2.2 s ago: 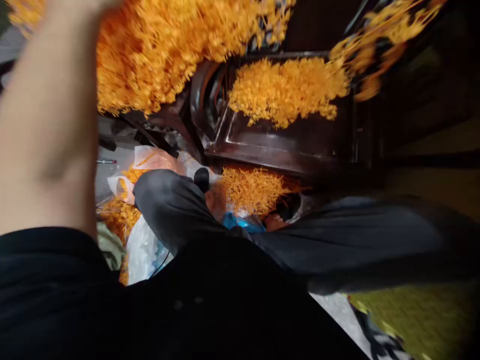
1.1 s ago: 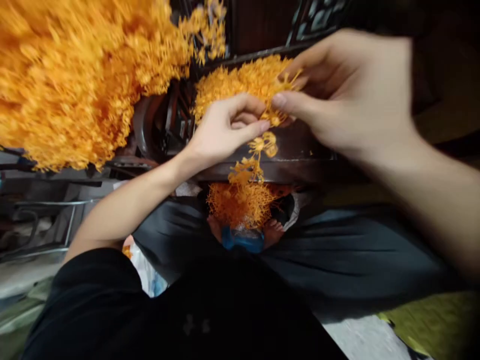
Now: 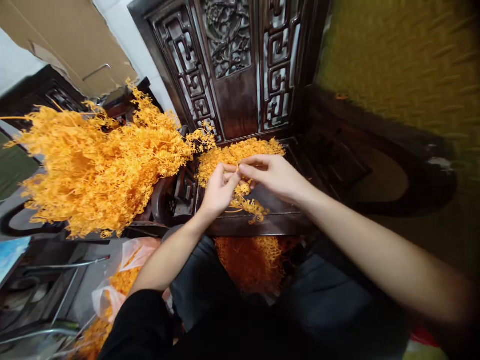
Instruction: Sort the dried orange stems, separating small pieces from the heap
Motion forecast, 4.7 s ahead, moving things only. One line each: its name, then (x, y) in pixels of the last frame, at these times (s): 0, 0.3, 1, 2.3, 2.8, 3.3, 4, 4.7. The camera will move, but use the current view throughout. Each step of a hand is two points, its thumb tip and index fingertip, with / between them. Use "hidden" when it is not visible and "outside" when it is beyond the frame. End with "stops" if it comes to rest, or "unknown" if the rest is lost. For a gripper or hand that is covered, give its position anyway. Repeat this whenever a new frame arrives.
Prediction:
dried orange flower stem: (243, 192) (239, 195) (237, 201) (226, 204) (227, 198) (227, 207) (230, 203) (229, 204)
left hand: (247, 170)/(237, 173) (243, 174)/(236, 175) (233, 179)/(227, 181) (225, 178)/(217, 180) (221, 175)/(214, 179) (231, 188)/(217, 186) (237, 189)/(224, 189) (229, 177)/(214, 182)
right hand: (236, 169)/(238, 171) (235, 177)/(237, 170) (251, 178)/(246, 183) (245, 192)/(245, 195) (236, 188)/(233, 189) unknown

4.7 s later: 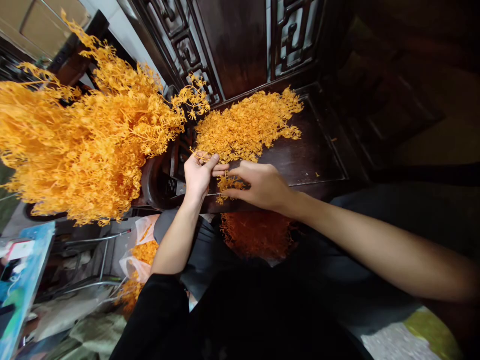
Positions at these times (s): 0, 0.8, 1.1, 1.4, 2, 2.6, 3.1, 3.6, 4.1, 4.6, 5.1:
dried orange flower stem: (227, 183) (238, 171) (234, 174) (238, 175) (231, 172) (234, 174) (226, 176) (228, 174) (230, 172) (234, 182) (247, 177)
left hand: (224, 150)/(208, 157) (230, 166)/(214, 140) (218, 160)/(199, 142) (241, 173)/(236, 173) (232, 165)/(223, 169) (230, 158)/(221, 163) (229, 164)/(215, 160) (223, 157)/(209, 153) (219, 154)/(209, 153) (242, 176)/(221, 153) (247, 176)/(231, 151)
right hand: (223, 190)/(227, 175) (236, 157)/(245, 167) (236, 153)/(246, 162) (233, 156)/(241, 164) (230, 157)/(236, 167) (228, 170)/(229, 166) (250, 144)/(249, 144) (233, 192)/(238, 198) (225, 180)/(226, 169) (233, 165)/(240, 169) (236, 171)/(246, 167)

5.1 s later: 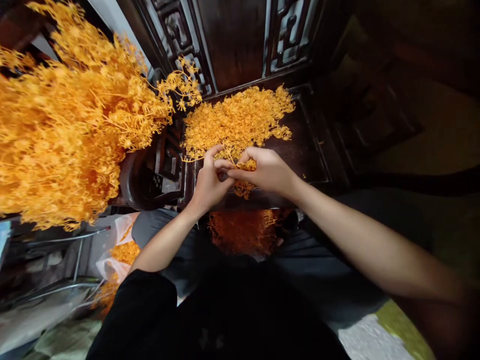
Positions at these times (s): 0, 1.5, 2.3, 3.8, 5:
dried orange flower stem: (239, 178) (214, 183) (212, 175) (217, 187) (227, 185)
left hand: (239, 177)/(223, 149) (206, 165)/(195, 153) (202, 175)/(211, 161) (227, 189)/(215, 145) (225, 178)/(222, 171)
right hand: (228, 172)/(238, 168) (233, 190)/(231, 185) (225, 185)/(219, 160) (221, 185)/(217, 177) (271, 131)/(270, 132)

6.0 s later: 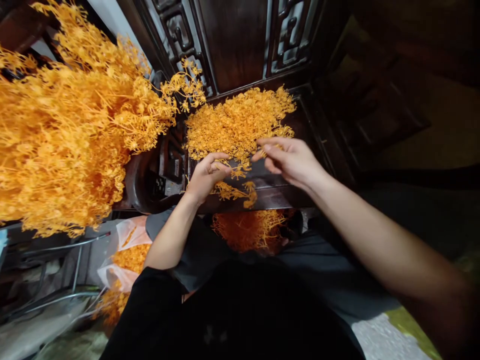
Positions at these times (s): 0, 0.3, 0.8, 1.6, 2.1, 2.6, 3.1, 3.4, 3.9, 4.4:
dried orange flower stem: (231, 184) (230, 182) (227, 179) (225, 180) (244, 174) (238, 190) (233, 192) (228, 185) (236, 183) (238, 186)
left hand: (232, 171)/(227, 161) (229, 169)/(231, 163) (227, 170)/(227, 169) (219, 156)/(216, 155) (245, 176)/(246, 156) (244, 176)/(242, 153) (224, 166)/(206, 138) (223, 163)/(216, 153) (242, 173)/(221, 177) (246, 181)/(235, 192)
right hand: (264, 138)/(265, 145) (250, 158)/(253, 158) (275, 126)/(276, 141) (241, 187)/(245, 200) (243, 171)/(254, 179) (244, 163)/(256, 178) (265, 144)/(259, 143) (253, 158)/(254, 168) (241, 167)/(247, 175) (252, 172)/(259, 176)

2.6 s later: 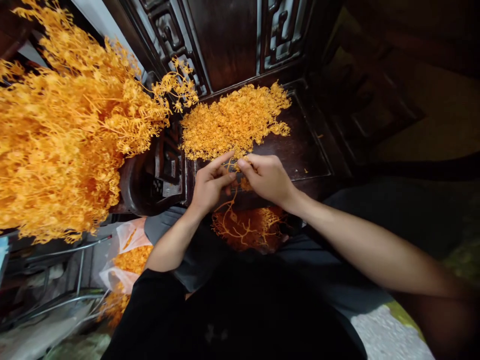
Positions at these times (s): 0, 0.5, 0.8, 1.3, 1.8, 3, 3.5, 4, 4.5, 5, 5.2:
dried orange flower stem: (233, 190) (229, 192) (223, 185) (231, 183) (233, 186) (234, 186) (229, 193) (229, 200) (221, 195) (225, 196) (220, 192)
handful of small orange florets: hidden hidden hidden (255, 167) hidden (259, 165) (259, 162) (258, 159) (280, 142) (277, 140) (304, 116)
left hand: (238, 175)/(236, 152) (218, 166)/(200, 139) (217, 164)/(210, 153) (236, 173)/(215, 177) (241, 181)/(231, 191) (234, 170)/(233, 174) (235, 174)/(228, 181) (229, 167)/(232, 170) (225, 171)/(223, 177) (234, 176)/(230, 185) (226, 176)/(224, 185)
right hand: (238, 162)/(251, 177) (258, 142)/(252, 141) (247, 157)/(248, 167) (235, 167)/(242, 174) (247, 171)/(254, 175) (249, 145)/(257, 164) (258, 146)/(265, 149) (237, 161)/(235, 160) (263, 139)/(266, 146) (255, 139)/(266, 145) (290, 108)/(292, 122)

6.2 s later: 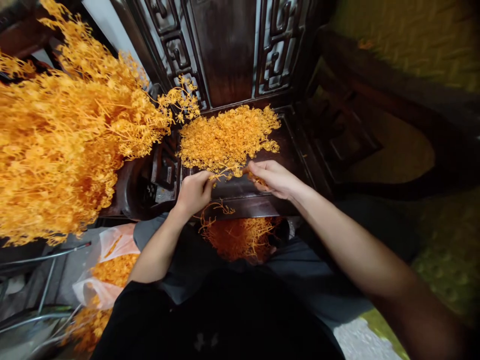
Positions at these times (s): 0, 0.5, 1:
dried orange flower stem: (216, 188) (208, 191) (200, 193)
handful of small orange florets: (257, 180) (251, 189) hidden
left hand: (215, 180)/(217, 184) (199, 167)/(198, 175) (196, 170)/(195, 174)
right hand: (242, 165)/(245, 178) (236, 186)/(236, 187) (248, 102)/(243, 110)

